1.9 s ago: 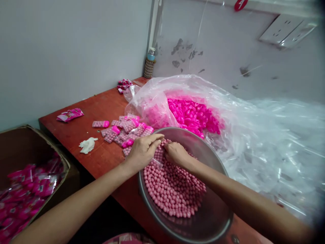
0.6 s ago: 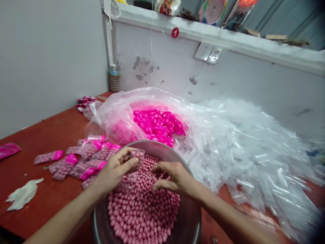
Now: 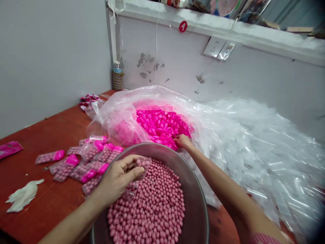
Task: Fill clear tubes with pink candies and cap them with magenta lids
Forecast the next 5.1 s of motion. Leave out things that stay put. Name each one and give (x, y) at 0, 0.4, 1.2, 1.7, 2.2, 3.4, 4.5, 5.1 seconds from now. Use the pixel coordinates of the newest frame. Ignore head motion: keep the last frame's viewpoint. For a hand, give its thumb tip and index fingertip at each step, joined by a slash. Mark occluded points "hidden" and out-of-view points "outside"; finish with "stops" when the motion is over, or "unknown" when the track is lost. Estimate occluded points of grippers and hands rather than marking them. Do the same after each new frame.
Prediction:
clear tube of pink candies: (142, 165) (139, 166) (132, 171) (135, 174) (136, 177) (122, 155) hidden hidden
clear tube of pink candies: (134, 184) (134, 184) (134, 184) (134, 184) (134, 184) (134, 184) (139, 166) (136, 168)
magenta lid: hidden hidden (146, 166) (143, 170) (145, 174) (125, 143) hidden hidden
left hand: (144, 168)/(147, 160) (142, 166)/(145, 161) (136, 169)/(140, 164) (141, 176)/(150, 169) (142, 177)/(151, 169) (121, 149)/(126, 138) (131, 172)/(138, 166) (140, 175)/(143, 170)
right hand: (173, 139)/(176, 141) (178, 140)/(180, 136) (145, 174)/(144, 160) (147, 176)/(143, 166) (149, 183)/(143, 170) (141, 151)/(137, 150) (138, 176)/(138, 159) (151, 183)/(153, 175)

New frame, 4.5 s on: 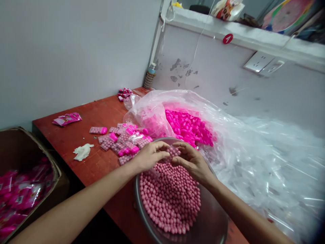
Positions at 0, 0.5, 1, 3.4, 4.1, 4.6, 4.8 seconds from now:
magenta lid: hidden hidden (207, 140) hidden (177, 155) (180, 156) (178, 158)
left hand: (170, 154)/(174, 152) (177, 158)/(178, 156) (175, 153)/(174, 149) (176, 155)/(180, 155) (174, 157)/(177, 158) (176, 158)/(182, 153) (175, 159)/(180, 158)
right hand: (176, 158)/(174, 146) (185, 167)/(184, 163) (207, 138)/(209, 138) unknown

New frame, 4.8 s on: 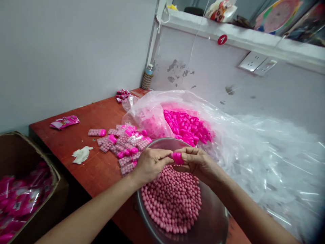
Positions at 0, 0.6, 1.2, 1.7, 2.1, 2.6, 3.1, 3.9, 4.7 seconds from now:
clear tube of pink candies: (170, 158) (167, 159) (165, 150) (160, 145) (130, 130) hidden hidden hidden hidden
clear tube of pink candies: (154, 175) (154, 175) (154, 175) (154, 175) (154, 175) (149, 171) (169, 154) (177, 159) (170, 155)
magenta lid: (177, 158) (175, 159) (168, 146) (164, 140) (130, 127) hidden hidden hidden hidden
left hand: (174, 159)/(179, 158) (171, 159)/(177, 156) (168, 150)/(170, 151) (164, 143)/(166, 142) (138, 126)/(137, 120) (147, 136)/(150, 130) (169, 156)/(173, 152) (177, 159)/(179, 153) (175, 153)/(174, 150)
right hand: (180, 156)/(177, 155) (177, 154)/(178, 155) (162, 158)/(168, 139) (163, 159)/(172, 132) (157, 177)/(158, 169) (151, 171)/(153, 170) (174, 161)/(173, 153) (186, 162)/(186, 160) (209, 141)/(207, 142)

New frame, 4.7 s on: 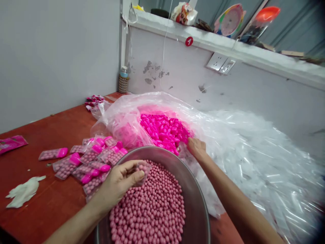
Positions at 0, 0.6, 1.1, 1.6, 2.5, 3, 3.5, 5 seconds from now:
clear tube of pink candies: (143, 170) (142, 178) (139, 183) (140, 179) (126, 158) hidden hidden hidden
magenta lid: hidden (148, 166) (144, 177) (148, 174) (127, 145) hidden hidden hidden
left hand: (145, 171)/(147, 163) (146, 182)/(153, 174) (145, 186)/(146, 190) (146, 181)/(150, 183) (129, 154)/(128, 149) unknown
right hand: (189, 142)/(186, 143) (155, 177)/(150, 168) (152, 186)/(148, 184) (151, 182)/(142, 162) (144, 189)/(157, 151) (236, 198)/(248, 196) (233, 233)/(231, 220) (225, 243)/(213, 227)

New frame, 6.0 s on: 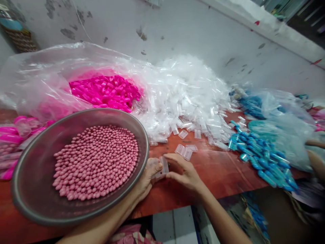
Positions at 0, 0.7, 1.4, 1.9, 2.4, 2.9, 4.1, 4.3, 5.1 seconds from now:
steel bowl of pink candies: (83, 165) (83, 165) (83, 165) (83, 165) (83, 165) (83, 165) (95, 161) (90, 161) (96, 159)
bunch of clear tubes: (159, 169) (157, 168) (163, 173) (174, 204) (152, 199) (121, 143) (64, 144) (64, 139) (85, 126)
left hand: (163, 165)/(161, 162) (169, 174)/(158, 155) (173, 184)/(162, 158) (169, 197)/(154, 158) (113, 195)/(136, 153) (35, 198)/outside (29, 176)/outside (32, 169)/outside (75, 131)/(76, 125)
right hand: (168, 173)/(167, 156) (176, 160)/(177, 147) (174, 180)/(170, 164) (173, 222)/(165, 178) (148, 214)/(143, 167) (124, 145)/(117, 140) (59, 159)/(61, 144) (58, 154)/(59, 134) (84, 126)/(91, 136)

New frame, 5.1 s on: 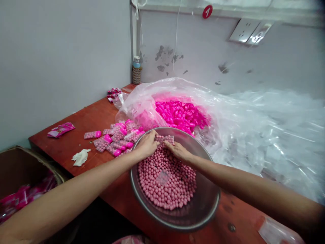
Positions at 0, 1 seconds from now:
bunch of clear tubes: (165, 140) (168, 148)
clear plastic tube: (163, 178) (151, 180)
left hand: (158, 142)/(159, 138) (165, 145)/(162, 141)
right hand: (166, 141)/(164, 148) (150, 183)/(153, 175)

